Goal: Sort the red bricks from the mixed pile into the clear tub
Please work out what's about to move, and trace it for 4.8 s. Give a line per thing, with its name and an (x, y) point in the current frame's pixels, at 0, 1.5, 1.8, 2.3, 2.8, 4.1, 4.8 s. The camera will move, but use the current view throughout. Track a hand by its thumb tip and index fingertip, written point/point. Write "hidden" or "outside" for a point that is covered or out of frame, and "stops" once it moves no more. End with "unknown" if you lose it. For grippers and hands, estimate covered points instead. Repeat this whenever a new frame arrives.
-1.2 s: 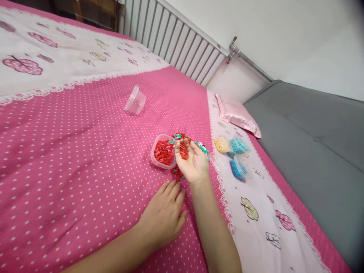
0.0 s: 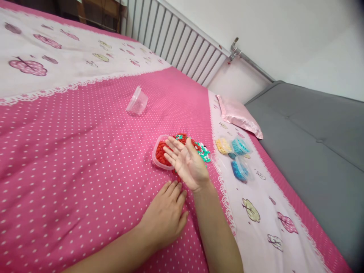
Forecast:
left hand: (188, 210)/(189, 192) (186, 213)/(188, 198) (182, 210)/(184, 201) (140, 184)/(136, 168) (127, 178)/(124, 159) (122, 178)/(122, 163) (122, 177)/(122, 163)
right hand: (188, 136)/(170, 137) (209, 180)/(220, 177) (208, 191)/(220, 189) (210, 190)/(219, 188) stops

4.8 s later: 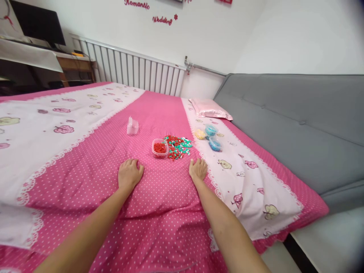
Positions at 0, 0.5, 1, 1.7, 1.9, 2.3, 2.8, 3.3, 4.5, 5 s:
left hand: (141, 165)/(138, 161) (141, 165)/(138, 161) (141, 165)/(138, 161) (141, 165)/(138, 161) (141, 165)/(138, 161) (141, 165)/(139, 161) (188, 167)/(187, 165) (194, 173)/(193, 166) (194, 176)/(194, 170) (190, 168)/(194, 166)
right hand: (193, 160)/(198, 159) (194, 161)/(198, 159) (194, 161)/(199, 159) (193, 161)/(198, 159) (193, 161)/(199, 159) (194, 161)/(200, 158) (190, 138)/(194, 136) (180, 140)/(175, 138) (177, 151)/(174, 151) (176, 146)/(175, 147)

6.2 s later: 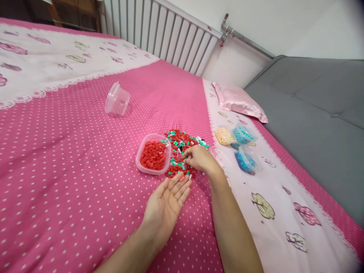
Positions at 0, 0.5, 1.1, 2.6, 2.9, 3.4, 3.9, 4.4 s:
right hand: (186, 161)/(181, 160) (186, 160)/(184, 161) (185, 158)/(184, 156) (180, 154)/(171, 151) (180, 157)/(175, 155) (182, 158)/(181, 156) (182, 157)/(176, 154) (178, 162)/(174, 160)

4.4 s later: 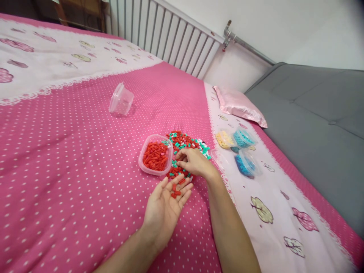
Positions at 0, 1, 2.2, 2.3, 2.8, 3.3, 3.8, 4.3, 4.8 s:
handful of red bricks: (176, 193) (175, 193) (176, 192) (176, 192) (179, 198) (178, 202) stops
left hand: (170, 179)/(181, 175) (170, 179)/(181, 175) (170, 178)/(181, 175) (170, 178)/(182, 175) (177, 184)/(183, 188) (180, 185)/(186, 195) (180, 183)/(186, 193) stops
right hand: (179, 163)/(176, 161) (179, 164)/(175, 159) (182, 160)/(180, 159) (183, 161)/(181, 159) (185, 170)/(181, 171) (185, 167)/(178, 166) (187, 158)/(183, 155) (184, 165)/(178, 161) (185, 165)/(177, 161)

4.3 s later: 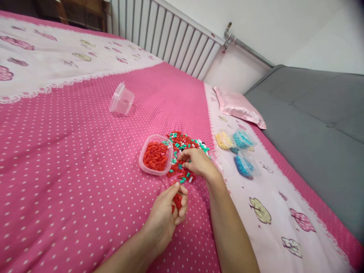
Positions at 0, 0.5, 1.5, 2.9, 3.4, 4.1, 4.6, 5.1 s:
right hand: (184, 166)/(178, 161) (185, 166)/(177, 162) (186, 166)/(182, 165) (185, 168)/(180, 164) (183, 175)/(179, 172) (174, 168)/(175, 163) (175, 170)/(176, 165) (177, 168)/(175, 167)

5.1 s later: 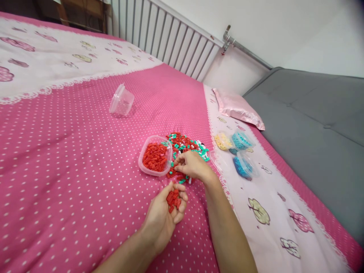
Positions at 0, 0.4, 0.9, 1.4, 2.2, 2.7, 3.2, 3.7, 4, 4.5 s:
handful of red bricks: (173, 199) (173, 199) (174, 200) (175, 200) (173, 198) (149, 136) hidden hidden hidden hidden
left hand: (174, 184)/(183, 189) (174, 184)/(182, 187) (175, 184)/(183, 188) (176, 183)/(183, 192) (176, 181)/(185, 193) (146, 126)/(159, 123) (144, 110)/(158, 119) (112, 156)/(111, 141) (108, 149)/(102, 133) (108, 149)/(102, 135)
right hand: (176, 169)/(174, 168) (183, 165)/(181, 165) (185, 167)/(180, 166) (204, 157)/(203, 154) (212, 164)/(207, 161) (210, 165)/(205, 163) (210, 165)/(206, 163) (209, 165)/(205, 162) (210, 166)/(206, 164) (198, 156)/(196, 154)

